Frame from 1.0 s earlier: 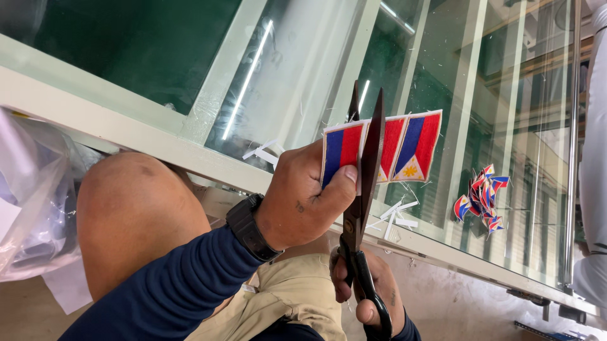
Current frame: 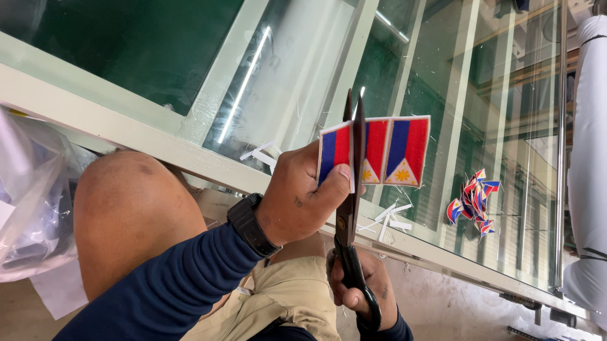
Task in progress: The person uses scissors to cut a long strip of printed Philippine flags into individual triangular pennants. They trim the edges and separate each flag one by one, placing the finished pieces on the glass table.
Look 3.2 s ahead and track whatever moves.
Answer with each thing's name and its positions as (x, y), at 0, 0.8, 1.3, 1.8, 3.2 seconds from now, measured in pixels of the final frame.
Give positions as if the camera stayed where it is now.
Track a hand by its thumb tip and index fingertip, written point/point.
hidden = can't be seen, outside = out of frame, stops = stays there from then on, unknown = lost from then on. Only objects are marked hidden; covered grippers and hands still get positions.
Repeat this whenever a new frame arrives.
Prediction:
black scissors: (347, 216) (333, 228) (335, 225) (335, 221) (340, 224)
single Philippine flag patch: (336, 157) (298, 140) (315, 133) (318, 132) (321, 135)
strip of Philippine flag patches: (393, 152) (334, 131) (334, 131) hidden hidden
left hand: (345, 168)/(359, 159) (302, 151)/(302, 153) (321, 142)/(318, 146) (324, 142)/(312, 149) (328, 146)/(317, 150)
right hand: (352, 299)/(339, 277) (357, 293)/(323, 269) (348, 300)/(319, 265) (344, 300)/(321, 267) (339, 303)/(333, 283)

